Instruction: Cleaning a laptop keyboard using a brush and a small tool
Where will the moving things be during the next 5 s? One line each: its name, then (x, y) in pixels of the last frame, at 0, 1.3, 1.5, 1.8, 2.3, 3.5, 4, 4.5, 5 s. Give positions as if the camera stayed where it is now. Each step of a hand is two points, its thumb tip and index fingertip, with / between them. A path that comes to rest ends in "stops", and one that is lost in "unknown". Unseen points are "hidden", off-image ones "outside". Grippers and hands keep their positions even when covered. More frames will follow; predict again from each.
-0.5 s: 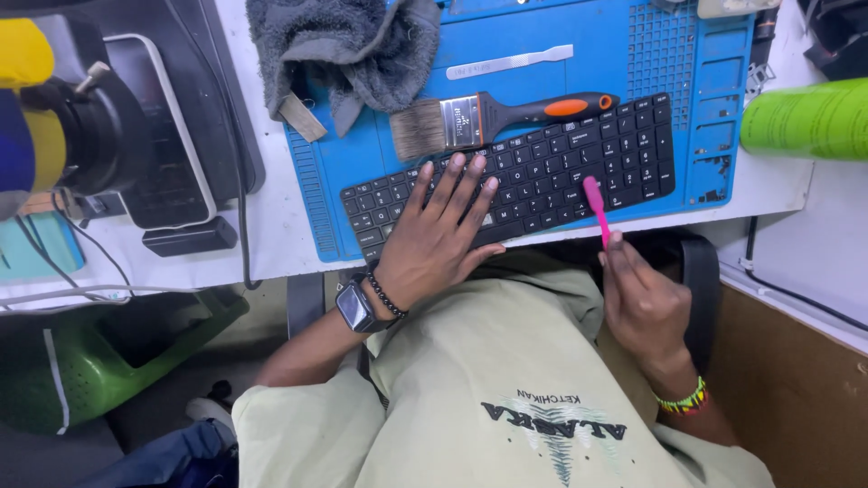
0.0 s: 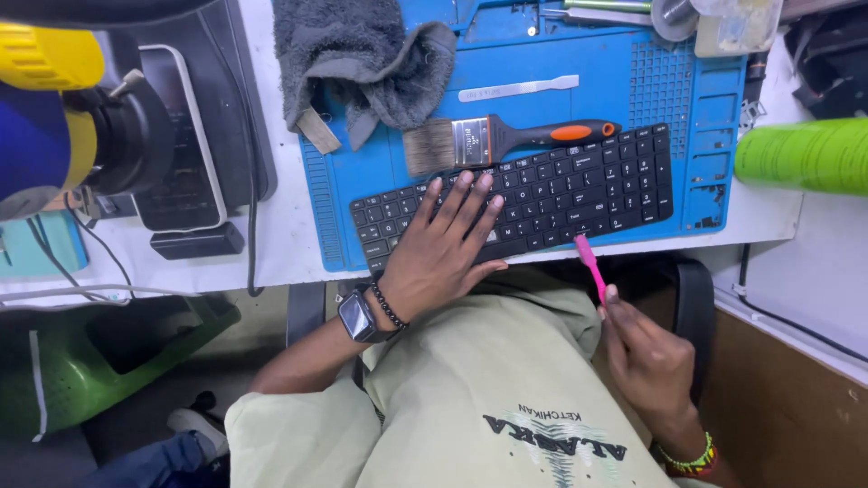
pink toothbrush: (594, 272) (595, 260) (602, 257) (603, 254) (606, 248) (602, 252) (581, 266) (582, 259) (589, 252)
right hand: (602, 316)/(604, 294) (603, 306)/(608, 288) (611, 302)/(616, 286) (615, 296)/(618, 282) (618, 279)/(623, 272) (616, 293)/(621, 276) (593, 310)/(597, 295) (589, 304)/(596, 283) (599, 294)/(603, 283)

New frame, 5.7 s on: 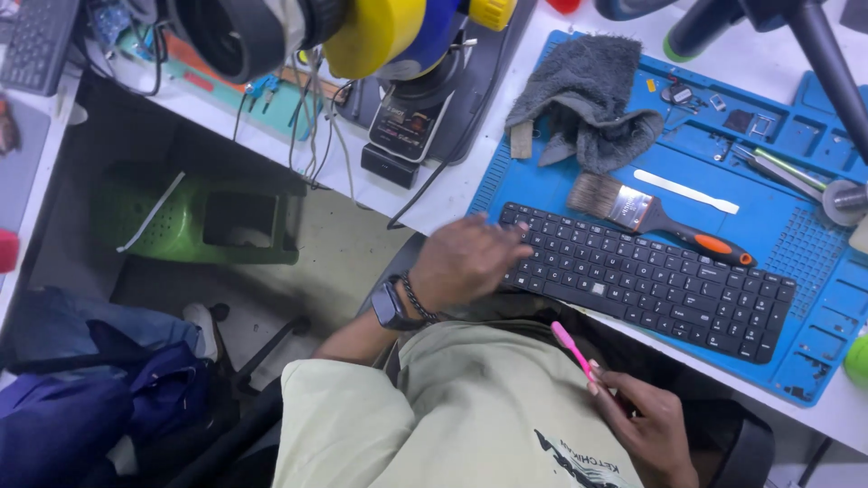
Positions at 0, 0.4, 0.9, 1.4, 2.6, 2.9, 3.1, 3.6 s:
smartphone with a light rim: (412, 108) (412, 108) (416, 109) (406, 118) (407, 130) (406, 128) (406, 132) (410, 134)
left hand: (531, 255)/(526, 230) (431, 175)/(364, 129) (434, 146)/(347, 91) (422, 151)/(347, 96) (378, 135)/(374, 107) (365, 141)/(387, 103) (371, 152)/(380, 112) (387, 184)/(382, 114)

